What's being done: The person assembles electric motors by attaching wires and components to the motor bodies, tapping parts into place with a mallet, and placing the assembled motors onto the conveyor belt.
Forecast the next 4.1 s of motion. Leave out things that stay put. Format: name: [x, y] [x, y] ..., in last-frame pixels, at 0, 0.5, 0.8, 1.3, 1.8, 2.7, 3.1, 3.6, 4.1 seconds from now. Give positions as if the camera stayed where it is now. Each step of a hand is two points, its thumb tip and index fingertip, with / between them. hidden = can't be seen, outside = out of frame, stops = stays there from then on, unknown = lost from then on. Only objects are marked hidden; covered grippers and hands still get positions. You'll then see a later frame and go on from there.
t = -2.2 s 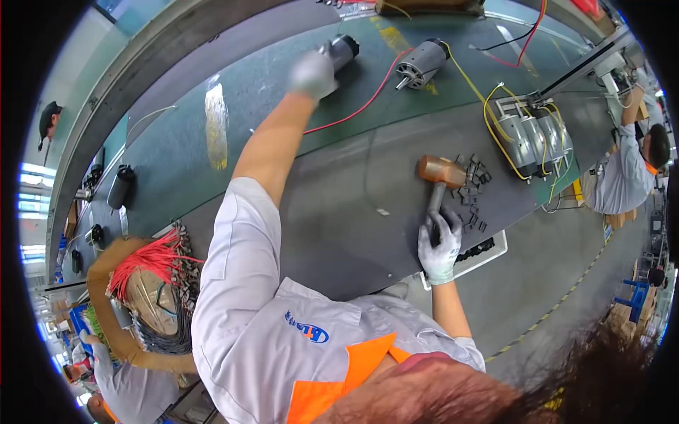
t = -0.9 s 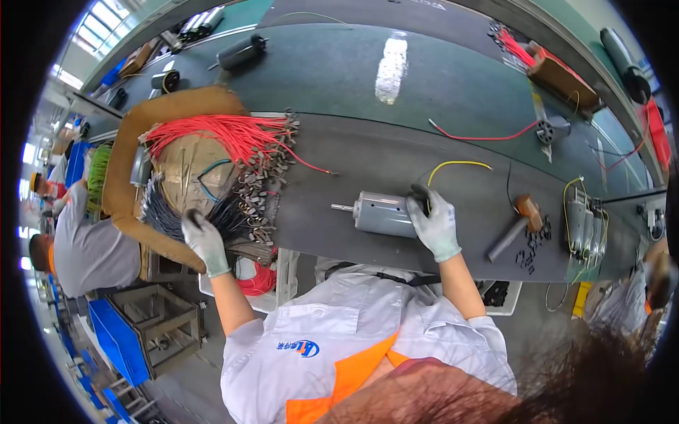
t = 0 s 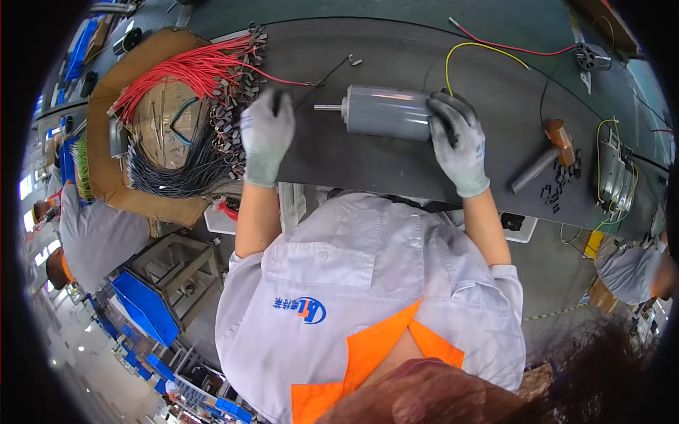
gray motor with yellow wire: [392, 113] [399, 107] [404, 103] [403, 107] [410, 103] [413, 106] [414, 110] [403, 109] [400, 112]
black lead wire: [302, 101] [333, 74] [346, 66] [344, 60] [352, 61] [359, 59] [358, 71] [343, 75] [340, 74]
black lead wire: [324, 81] [310, 107] stops
left hand: [267, 90]/[267, 90] [433, 127]/[438, 116] [434, 119]/[436, 110] [423, 117]/[429, 108] [432, 131]/[432, 123] [437, 116]/[437, 92] [442, 126]/[438, 91] [440, 124]/[432, 86] [441, 127]/[435, 92]
right hand: [436, 118]/[433, 102] [466, 139]/[464, 115] [467, 134]/[465, 115] [450, 131]/[447, 110] [444, 139]/[448, 120] [561, 171]/[570, 165] [525, 147]/[532, 139] [455, 132]/[460, 123] [452, 128]/[450, 120]

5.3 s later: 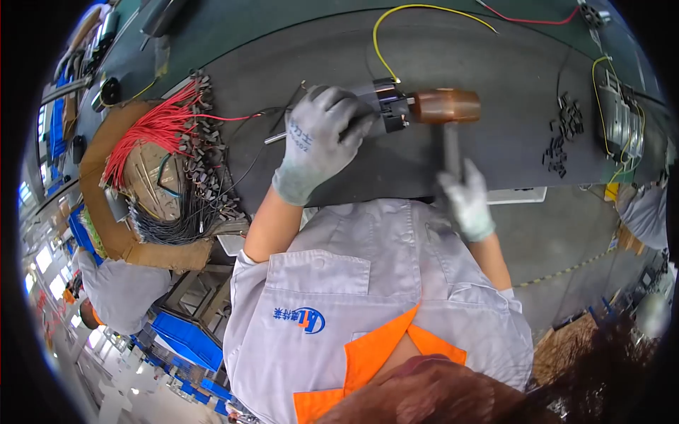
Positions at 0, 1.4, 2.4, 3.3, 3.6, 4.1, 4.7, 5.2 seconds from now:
gray motor with yellow wire: [352, 112] [384, 143] [386, 157] [386, 165] [386, 164] [389, 163] [391, 166] [394, 158]
brown mallet: [448, 109] [515, 70] stops
black lead wire: [265, 110] [264, 149] hidden hidden hidden hidden hidden hidden
red lead wire: [226, 119] [213, 96] [317, 105] [308, 116] [309, 108] [316, 112] [317, 105] [293, 112]
left hand: [367, 116]/[362, 111] [176, 117]/[169, 108] [433, 137]/[430, 120] [407, 175]/[408, 166] [410, 190]/[408, 177] [417, 189]/[419, 179] [420, 183]/[425, 174] [425, 153]/[416, 110]
right hand: [429, 181]/[443, 150] [404, 174]/[411, 128] [454, 142]/[455, 120] [432, 181]/[430, 162] [429, 184]/[427, 172] [431, 188]/[432, 165] [551, 123]/[558, 117] [450, 170]/[452, 156]

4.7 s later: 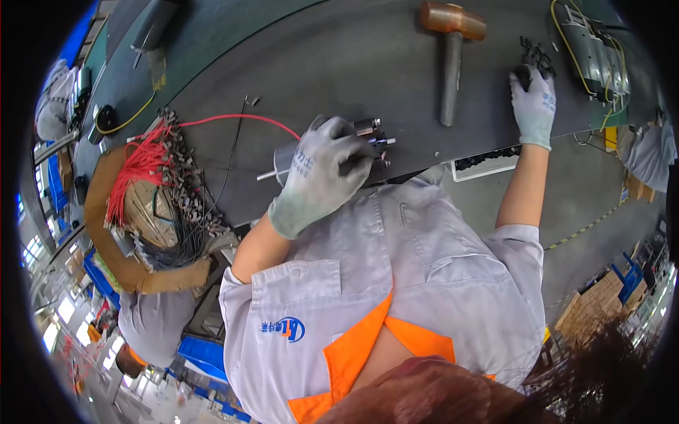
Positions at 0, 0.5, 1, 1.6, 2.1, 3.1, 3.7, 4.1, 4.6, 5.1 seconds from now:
gray motor with yellow wire: [329, 155] [336, 149] [319, 160] [303, 168] [299, 167] [281, 179] [305, 117] outside outside outside
gray motor with green wire: [156, 23] [156, 23] [156, 23] [156, 23] [156, 23] [156, 23] [156, 23] [156, 23] outside [314, 38]
brown mallet: [453, 24] [453, 24] [453, 24] [453, 24] [453, 24] [356, 97] [484, 42] [481, 41] [480, 38] [480, 36]
black lead wire: hidden hidden hidden [235, 181] [230, 182] hidden hidden hidden outside outside
red lead wire: [251, 117] [235, 128] [235, 136] [236, 138] [237, 149] [184, 155] [185, 157] [219, 38] [260, 20] [260, 20]
black lead wire: [232, 154] [232, 154] [232, 154] [232, 154] [232, 154] [232, 154] [232, 154] [232, 154] [232, 154] [246, 139]
left hand: [363, 165]/[366, 155] [363, 134]/[349, 95] [366, 151]/[351, 111] [366, 156]/[354, 119] [342, 178]/[339, 171] [301, 132]/[290, 129] [317, 146]/[300, 84] outside outside [305, 74]/[284, 15]
right hand: [514, 73]/[521, 65] [398, 145]/[397, 131] [385, 142]/[390, 132] [383, 149]/[380, 142] [365, 159]/[367, 142] [390, 162]/[401, 122] [475, 108]/[489, 87] [474, 111]/[485, 95] [477, 102]/[484, 89] [461, 114]/[467, 99]

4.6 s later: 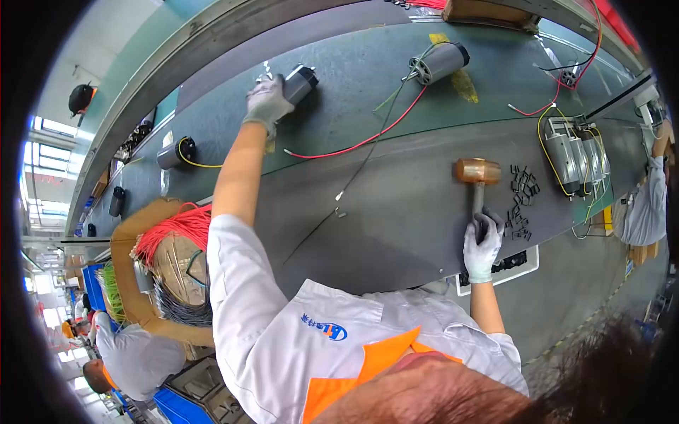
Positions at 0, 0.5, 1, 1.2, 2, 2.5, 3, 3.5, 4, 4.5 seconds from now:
gray motor with green wire: [291, 90] [355, 180] [377, 254] [364, 255] [366, 244] [363, 237] stops
black lead wire: [310, 235] [302, 240] [296, 244] [291, 244] [397, 239] [382, 199] [378, 244] [346, 241] [318, 238] [302, 225]
left hand: [286, 105]/[275, 83] [355, 204]/[345, 154] [300, 254]/[287, 242] [289, 263]/[280, 256] [352, 232]/[349, 225] [305, 223]/[305, 212] [382, 242]/[384, 228] [316, 227]/[315, 220] [371, 242]/[374, 225] [379, 240]/[380, 232]
right hand: [473, 226]/[477, 216] [460, 238]/[464, 226] [400, 242]/[400, 217] [383, 241]/[383, 210] [449, 228]/[446, 216] [555, 181]/[553, 172] [416, 246]/[405, 224] [421, 225]/[405, 213] [446, 223]/[439, 213] [410, 234]/[406, 223]

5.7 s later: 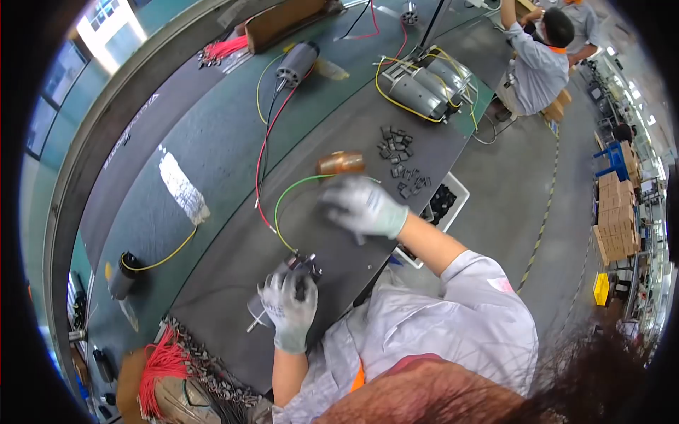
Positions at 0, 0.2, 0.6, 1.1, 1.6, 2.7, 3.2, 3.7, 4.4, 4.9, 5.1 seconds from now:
gray motor with green wire: [286, 289] [285, 290] [281, 294] [290, 296] [292, 294] [273, 290] [257, 276] [286, 304] [279, 301] [271, 296] [269, 294]
brown mallet: [342, 166] [342, 166] [342, 166] [342, 166] [342, 166] [381, 186] [318, 184] stops
black lead wire: [228, 288] [226, 292] [228, 304] [232, 316] [229, 314] [209, 309] [189, 295] [247, 295] [235, 294] [223, 306] [218, 311]
red lead wire: hidden hidden hidden hidden hidden hidden hidden hidden [194, 328] [219, 323] [218, 315]
left hand: [306, 279]/[303, 275] [303, 282]/[298, 278] [300, 276]/[290, 274] [314, 281]/[293, 261] [312, 279]/[291, 259] [275, 285]/[268, 281] [262, 296]/[238, 266] [225, 317]/[217, 319] [196, 340]/[194, 336] [291, 297]/[282, 291] [288, 293]/[281, 291]
right hand: [332, 215]/[326, 199] [386, 136]/[385, 125] [376, 136]/[374, 124] [327, 260]/[322, 250] [326, 268]/[321, 260] [360, 269]/[361, 247] [346, 227]/[344, 206] [291, 295]/[274, 282] [279, 284]/[267, 262] [313, 279]/[298, 278] [307, 280]/[293, 280]

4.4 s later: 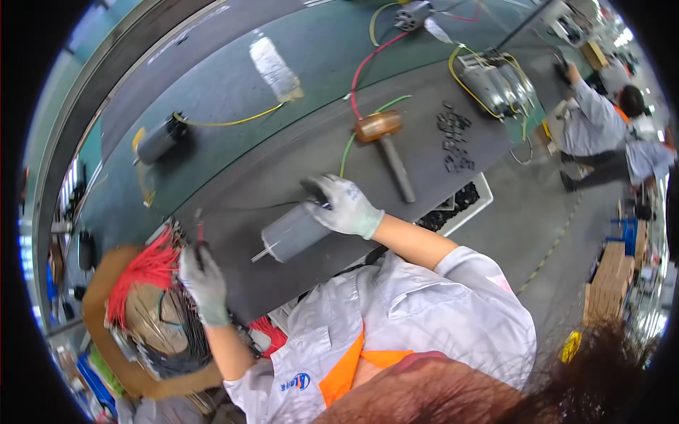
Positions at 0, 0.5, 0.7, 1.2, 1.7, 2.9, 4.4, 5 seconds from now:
gray motor with green wire: [300, 228] [295, 220] [290, 219] [288, 221] [294, 217] stops
black lead wire: [260, 207] [243, 216] [236, 219] [218, 229] hidden [224, 215] [213, 220] [218, 217]
red lead wire: [199, 233] [233, 232] [233, 224] [228, 207] [234, 203] [235, 202] [230, 209] [235, 206]
left hand: [197, 247]/[195, 242] [320, 224]/[313, 215] [317, 220]/[311, 215] [313, 219]/[309, 212] [321, 221]/[318, 212] [328, 207]/[309, 181] [329, 209]/[312, 186] [330, 209]/[317, 188]
right hand: [309, 209]/[306, 183] [348, 213]/[333, 208] [341, 212]/[328, 207] [337, 207]/[322, 198] [343, 211]/[331, 200] [349, 198]/[345, 188] [341, 210]/[339, 203] [337, 204]/[336, 198]

